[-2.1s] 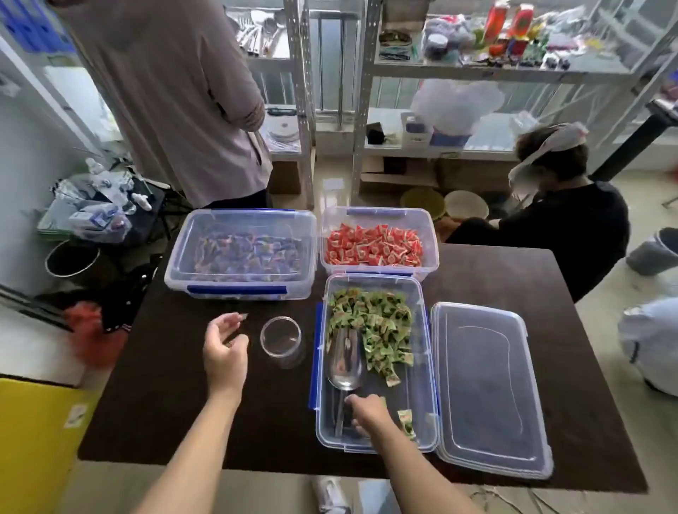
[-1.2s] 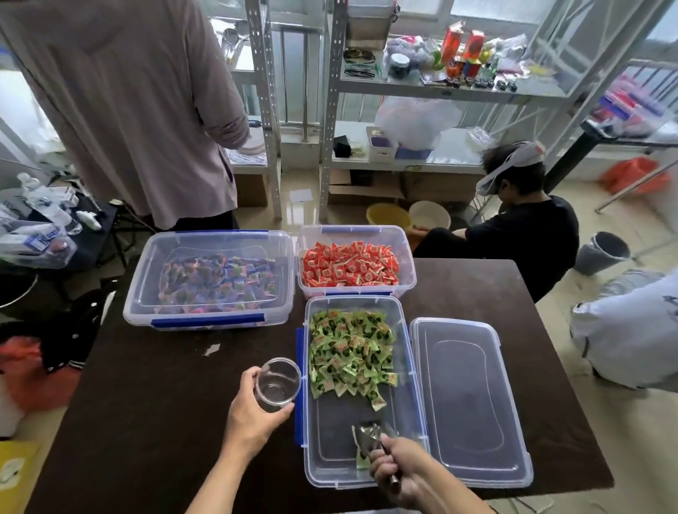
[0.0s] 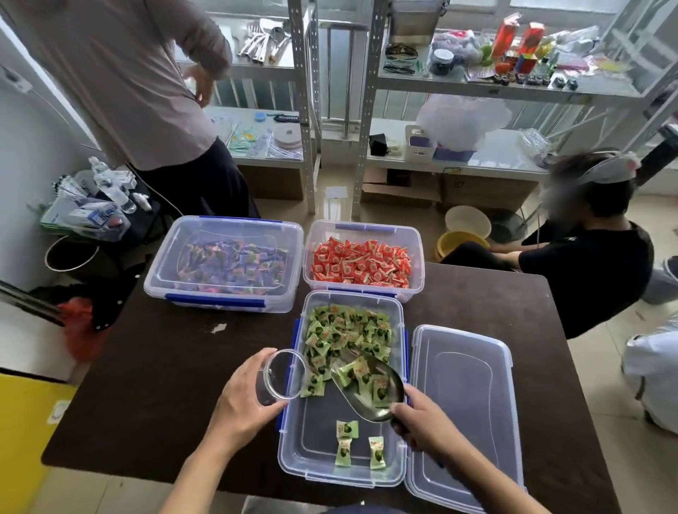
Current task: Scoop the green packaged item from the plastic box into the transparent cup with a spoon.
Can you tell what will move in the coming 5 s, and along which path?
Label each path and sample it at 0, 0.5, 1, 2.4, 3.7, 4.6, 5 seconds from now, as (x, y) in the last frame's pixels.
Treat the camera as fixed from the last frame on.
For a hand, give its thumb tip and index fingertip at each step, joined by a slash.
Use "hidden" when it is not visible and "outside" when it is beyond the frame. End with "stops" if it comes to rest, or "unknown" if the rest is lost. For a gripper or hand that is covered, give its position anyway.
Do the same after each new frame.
transparent plastic cup: (283, 377) (285, 378) (271, 370) (277, 362) (265, 366) (268, 369) (281, 365)
metal scoop: (369, 389) (328, 374) (342, 380) (365, 372) (338, 415) (343, 386) (355, 378)
bunch of green wrapped candies: (362, 378) (308, 375) (272, 380) (273, 371) (265, 374) (267, 377) (275, 372)
left hand: (292, 404)/(279, 351) (301, 402)/(284, 349) (284, 398)/(268, 348) (288, 393)/(275, 339) (285, 397)/(262, 347) (283, 398)/(264, 349) (290, 390)/(279, 340)
right hand: (397, 411)/(385, 403) (352, 374)/(344, 324) (361, 399)/(359, 403) (381, 403)/(374, 395) (351, 424)/(353, 438) (357, 413)/(350, 402) (383, 396)/(371, 367)

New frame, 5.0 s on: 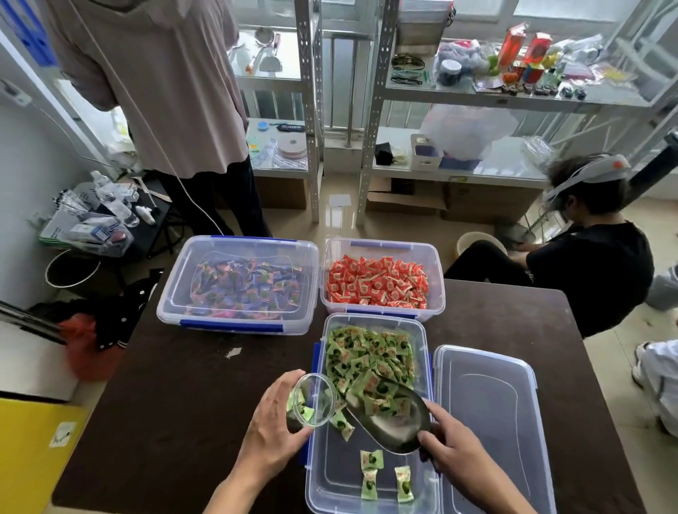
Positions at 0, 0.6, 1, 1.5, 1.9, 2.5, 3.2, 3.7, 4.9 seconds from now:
transparent plastic cup: (310, 402) (310, 400) (309, 397) (303, 401) (303, 399) (296, 405) (299, 399) (297, 390) (299, 396)
metal scoop: (388, 413) (346, 397) (394, 379) (386, 443) (354, 410) (353, 403) (333, 396) (339, 381) (389, 397)
bunch of green wrapped candies: (303, 408) (313, 402) (305, 402) (300, 406) (301, 403) (294, 410) (301, 397) (298, 391) (298, 398)
left hand: (320, 427)/(306, 373) (326, 424)/(310, 370) (321, 424)/(301, 370) (316, 429)/(299, 374) (315, 429)/(298, 375) (307, 438)/(292, 382) (318, 427)/(307, 369) (314, 419)/(298, 362) (310, 425)/(294, 371)
right hand: (421, 435)/(405, 402) (383, 412)/(372, 355) (421, 398)/(411, 359) (411, 461)/(408, 469) (362, 433)/(359, 435) (364, 429)/(358, 412) (368, 391)/(362, 369) (369, 379)/(363, 349) (393, 422)/(389, 418)

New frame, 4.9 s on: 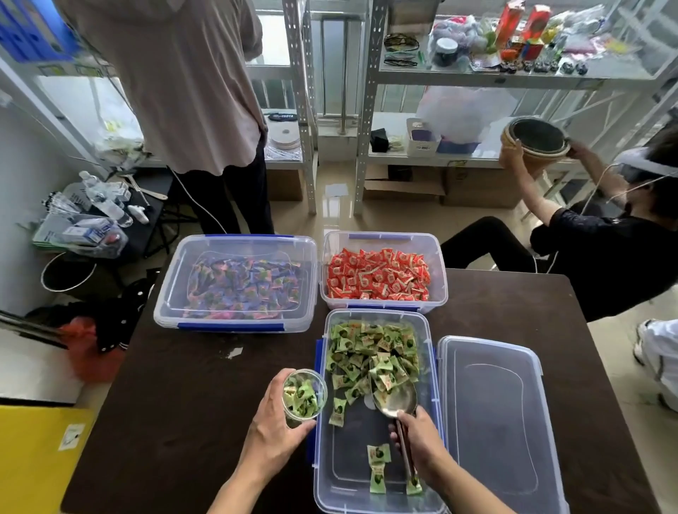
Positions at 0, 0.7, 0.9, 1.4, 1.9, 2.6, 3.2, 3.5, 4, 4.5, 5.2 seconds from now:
metal scoop: (394, 392) (342, 409) (329, 403) (346, 409) (401, 419) (399, 383) (392, 388) (359, 399) (318, 388) (391, 391) (361, 382)
right hand: (399, 417)/(395, 414) (369, 408)/(366, 404) (343, 405)/(350, 378) (367, 405)/(370, 399) (400, 434)/(397, 432) (400, 407)/(393, 404) (415, 417)/(405, 405) (391, 406)/(380, 394) (351, 385)/(334, 360) (417, 393)/(422, 389) (368, 402)/(358, 401)

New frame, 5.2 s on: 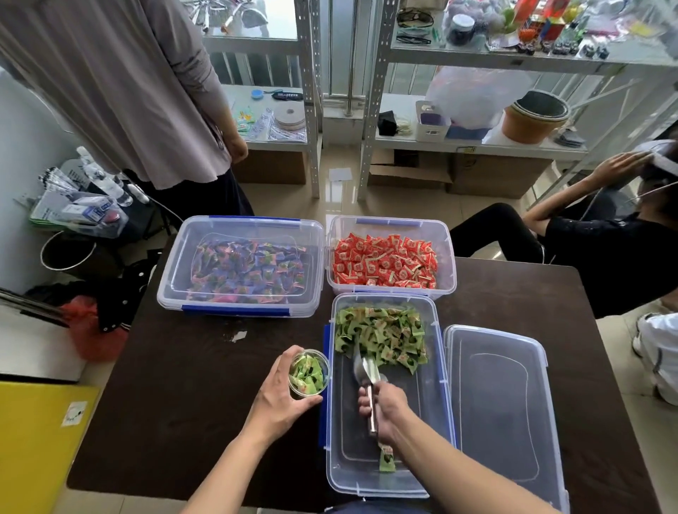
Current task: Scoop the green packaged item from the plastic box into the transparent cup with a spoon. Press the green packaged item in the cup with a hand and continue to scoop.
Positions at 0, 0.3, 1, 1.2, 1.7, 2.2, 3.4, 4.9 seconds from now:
transparent plastic cup: (308, 375) (308, 379) (307, 382) (307, 380) (307, 379) (307, 375) (295, 384) (294, 386)
metal scoop: (367, 369) (375, 360) (363, 351) (364, 353) (363, 363) (357, 377) (386, 419) (402, 371)
bunch of green wrapped candies: (307, 375) (307, 379) (306, 382) (306, 380) (307, 379) (307, 374) (296, 380) (294, 385)
left hand: (322, 401)/(304, 351) (319, 404)/(306, 352) (317, 406)/(305, 356) (316, 406)/(306, 355) (318, 406)/(306, 355) (321, 400)/(306, 348) (296, 416)/(302, 387) (314, 413)/(290, 368)
right hand: (373, 389)/(363, 387) (379, 382)/(381, 380) (370, 371)/(364, 376) (370, 371)/(366, 366) (374, 385)/(368, 369) (392, 388)/(372, 370) (398, 444)/(390, 460) (415, 400)/(410, 400)

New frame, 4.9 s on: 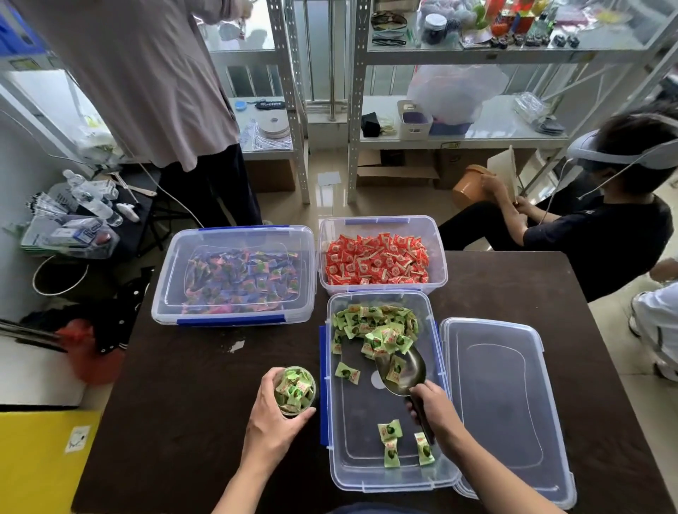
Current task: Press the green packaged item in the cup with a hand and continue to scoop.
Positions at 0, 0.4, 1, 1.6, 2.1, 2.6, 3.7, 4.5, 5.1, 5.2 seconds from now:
transparent plastic cup: (293, 391) (296, 390) (302, 379) (304, 379) (299, 382) (299, 382) (296, 385) (291, 389) (295, 382) (295, 382)
metal scoop: (400, 367) (392, 379) (350, 379) (330, 374) (364, 380) (390, 390) (383, 366) (329, 391) (318, 393) (319, 395)
bunch of green wrapped candies: (293, 390) (296, 389) (302, 377) (305, 376) (300, 379) (300, 379) (296, 383) (292, 386) (295, 378) (295, 378)
left hand: (315, 416)/(289, 373) (317, 413)/(290, 371) (324, 402)/(302, 355) (321, 399)/(298, 353) (311, 410)/(310, 371) (304, 403)/(306, 379) (305, 408)/(283, 359) (299, 412)/(284, 359) (296, 422)/(309, 384) (288, 420)/(305, 386)
right hand: (415, 395)/(410, 395) (410, 400)/(402, 401) (380, 379)/(375, 378) (343, 372)/(349, 344) (384, 389)/(387, 365) (400, 412)/(399, 417) (399, 388)/(392, 384) (357, 402)/(354, 401) (342, 405)/(337, 371) (343, 398)/(338, 368)

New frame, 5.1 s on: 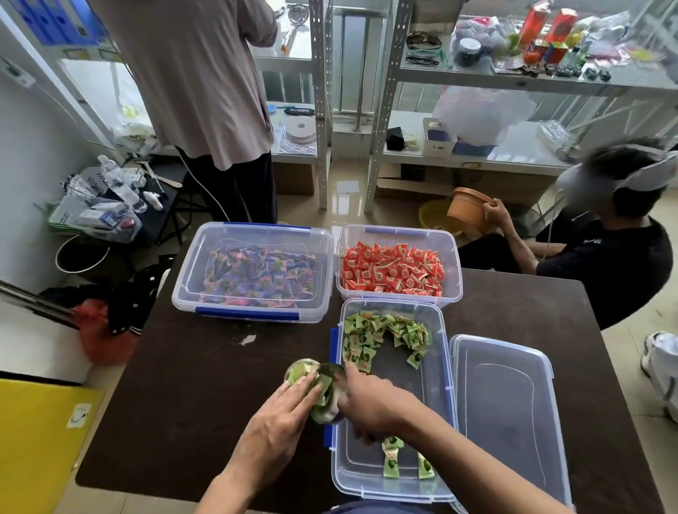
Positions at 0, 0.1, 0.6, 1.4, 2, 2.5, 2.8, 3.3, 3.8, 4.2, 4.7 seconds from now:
metal scoop: (329, 392) (331, 394) (328, 390) (393, 390) (407, 398) (414, 348) (420, 362) (365, 393) (325, 379) (339, 390) (382, 387)
left hand: (303, 419)/(319, 383) (295, 416)/(315, 384) (287, 423)/(314, 389) (321, 393)/(324, 363) (313, 406)/(296, 357) (321, 394)/(293, 354) (321, 396)/(296, 355) (307, 418)/(284, 356) (325, 410)/(330, 377) (319, 421)/(320, 385) (298, 407)/(317, 388)
right hand: (352, 406)/(349, 373) (354, 399)/(350, 370) (348, 393)/(350, 361) (409, 408)/(406, 400) (406, 412)/(405, 418) (417, 363)/(405, 369) (421, 386)/(413, 387) (392, 412)/(381, 393) (342, 385)/(344, 367) (350, 390)/(357, 373) (391, 400)/(401, 397)

